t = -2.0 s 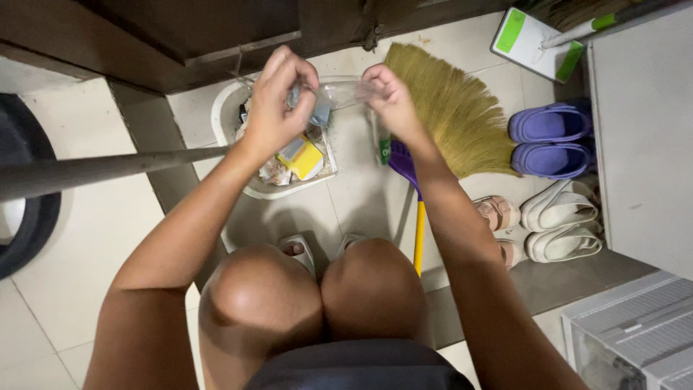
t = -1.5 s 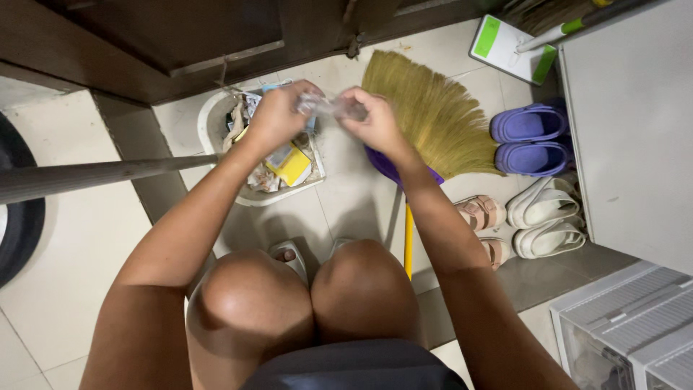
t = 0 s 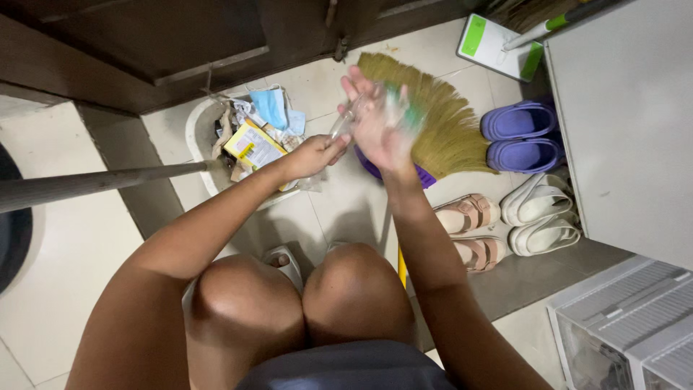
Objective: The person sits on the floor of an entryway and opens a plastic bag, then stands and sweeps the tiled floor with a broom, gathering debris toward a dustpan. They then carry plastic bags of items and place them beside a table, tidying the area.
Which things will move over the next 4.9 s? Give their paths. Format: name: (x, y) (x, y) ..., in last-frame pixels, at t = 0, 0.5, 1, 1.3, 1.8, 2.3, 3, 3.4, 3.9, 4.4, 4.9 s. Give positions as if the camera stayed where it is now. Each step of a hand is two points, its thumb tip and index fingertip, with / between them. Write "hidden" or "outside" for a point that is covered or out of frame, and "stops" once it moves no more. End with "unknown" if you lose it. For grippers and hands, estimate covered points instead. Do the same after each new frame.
clear plastic bag with green label: (386, 113) (327, 126) (350, 132) (363, 117) (352, 127) (360, 119) (364, 133) (350, 140) (354, 136) (347, 134) (347, 130)
left hand: (348, 139)/(334, 161) (313, 104)/(321, 91) (332, 158)/(335, 125) (321, 104)/(291, 65) (334, 94)/(330, 83) (342, 126)/(344, 110) (340, 146)/(344, 127) (336, 143)/(341, 113) (339, 158)/(349, 110) (331, 131)/(341, 112) (332, 140)/(341, 114)
right hand: (411, 86)/(376, 91) (325, 157)/(322, 133) (368, 113)/(351, 122) (365, 108)/(346, 117) (349, 130)/(340, 132) (349, 126)/(338, 120) (372, 133)/(348, 132) (344, 142)/(341, 133) (358, 135)/(355, 122) (345, 141)/(345, 122) (346, 132)/(352, 126)

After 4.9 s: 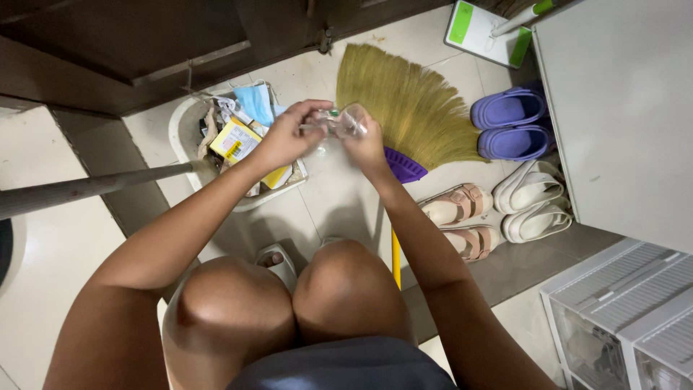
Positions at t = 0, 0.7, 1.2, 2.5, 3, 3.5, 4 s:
clear plastic bag with green label: (335, 124) (342, 105) (311, 128) hidden hidden hidden hidden
grass broom with purple head and yellow handle: (401, 165) (401, 165) (401, 165) (390, 159) (403, 158) (474, 157) outside
left hand: (320, 135)/(328, 108) (338, 154)/(346, 137) (297, 126)/(306, 107) (289, 118)/(302, 96) (340, 111)/(363, 72) unknown
right hand: (334, 126)/(340, 119) (339, 118)/(340, 116) (314, 151)/(309, 121) (385, 203)/(390, 193) (400, 288)/(405, 270) outside outside

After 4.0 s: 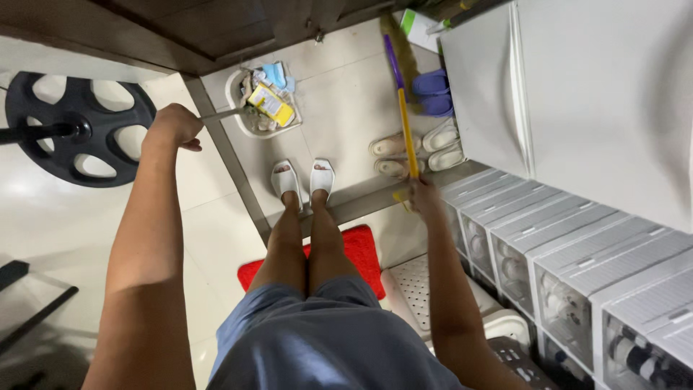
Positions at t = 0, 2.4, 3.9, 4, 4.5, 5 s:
grass broom with purple head and yellow handle: (397, 74) (356, 84) (307, 117) (329, 111) (382, 125) (282, 139)
white long-handled dustpan with trash: (263, 101) (241, 107) (247, 110) (247, 110) (313, 72) (386, 51)
left hand: (193, 124)/(193, 133) (159, 134)/(159, 148) (186, 169)/(181, 175) (186, 182)/(179, 188) (166, 235)/(167, 222) (203, 262)/(209, 238)
right hand: (413, 181)/(408, 179) (406, 166)/(412, 161) (424, 234)/(421, 222) (431, 235)/(427, 225) (449, 243)/(433, 239) (389, 232)/(375, 230)

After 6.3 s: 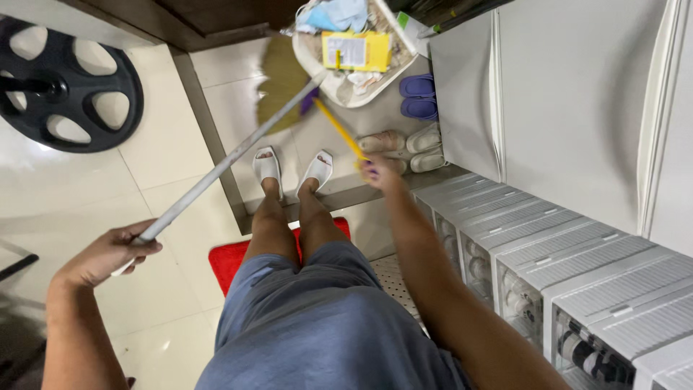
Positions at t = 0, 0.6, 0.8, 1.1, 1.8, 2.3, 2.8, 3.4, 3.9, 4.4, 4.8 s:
grass broom with purple head and yellow handle: (303, 97) (271, 107) (296, 125) (354, 89) (386, 50) (355, 64) (304, 106) (289, 97) (315, 91) (240, 84) (319, 92)
white long-handled dustpan with trash: (353, 49) (321, 52) (302, 64) (274, 80) (255, 101) (238, 97) (219, 101) (209, 88) (209, 85) (209, 88) (194, 91)
left hand: (160, 248)/(167, 232) (131, 261)/(133, 245) (125, 266)/(122, 252) (137, 249)/(132, 237) (182, 165)/(187, 167) (180, 139)/(181, 146) (160, 119)/(161, 127) (165, 93)/(164, 102) (188, 88)/(168, 88) (188, 84)/(167, 79) (144, 82)/(140, 90)
right hand: (358, 149)/(361, 159) (340, 165)/(340, 174) (368, 161)/(365, 168) (419, 172)/(410, 175) (415, 165)/(415, 158) (384, 166)/(391, 160) (369, 189)/(372, 184) (331, 185)/(336, 188) (320, 176)/(319, 180) (333, 208)/(332, 203) (348, 186)/(346, 184)

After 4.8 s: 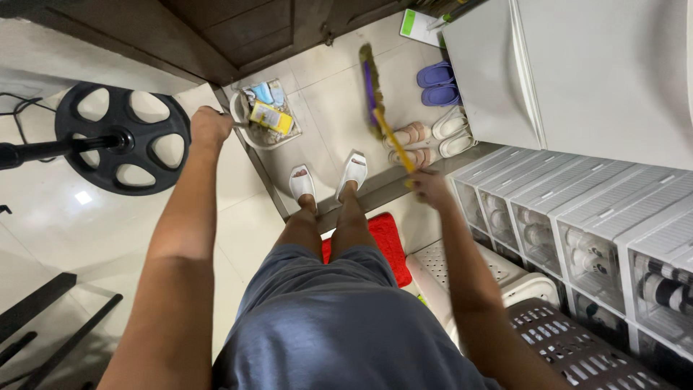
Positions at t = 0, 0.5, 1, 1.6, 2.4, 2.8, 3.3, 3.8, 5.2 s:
grass broom with purple head and yellow handle: (372, 95) (280, 108) (357, 94) (318, 98) (294, 114) (284, 130) (340, 191) (368, 208) (502, 94)
white long-handled dustpan with trash: (265, 116) (264, 117) (263, 113) (264, 112) (264, 112) (263, 115) (284, 126) (309, 114) (377, 74)
left hand: (227, 117)/(222, 124) (232, 119)/(223, 122) (225, 120)/(218, 126) (222, 123)/(218, 128) (236, 125)/(230, 134) (234, 126)/(244, 137) (256, 147)/(264, 152) (307, 145)/(320, 144) (420, 33)/(419, 39)
right hand: (413, 174)/(409, 173) (378, 189)/(376, 194) (392, 171)/(390, 169) (434, 189)/(430, 182) (353, 181)/(352, 186) (363, 199)/(355, 187) (366, 204)/(368, 188) (393, 221)/(399, 206) (567, 94)/(582, 88)

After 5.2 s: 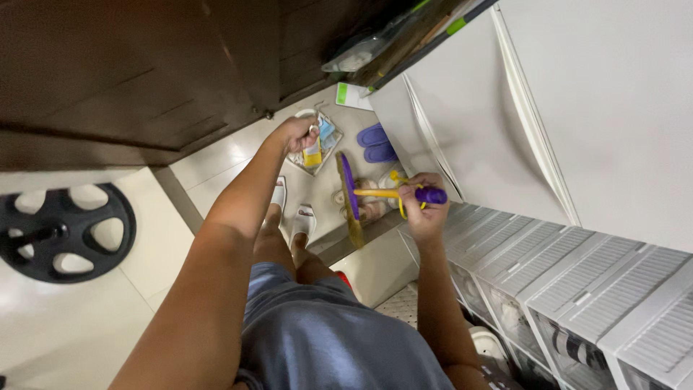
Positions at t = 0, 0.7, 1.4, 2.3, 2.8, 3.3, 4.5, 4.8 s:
grass broom with purple head and yellow handle: (351, 193) (359, 134) (351, 170) (178, 235) (245, 192) (228, 197) (211, 210) (251, 215)
white long-handled dustpan with trash: (314, 143) (323, 126) (314, 127) stops
left hand: (319, 122)/(318, 126) (344, 66)/(342, 72) (334, 147)/(322, 113) (250, 262)/(260, 250) (189, 276)/(196, 259) (186, 269)/(196, 257) (203, 271)/(212, 260) (209, 269)/(217, 258)
right hand: (405, 189)/(414, 185) (400, 162)/(403, 160) (391, 180)/(394, 176) (278, 269)/(275, 273) (294, 252)/(291, 255) (278, 255)/(274, 262) (281, 286)/(278, 290) (290, 261)/(288, 264)

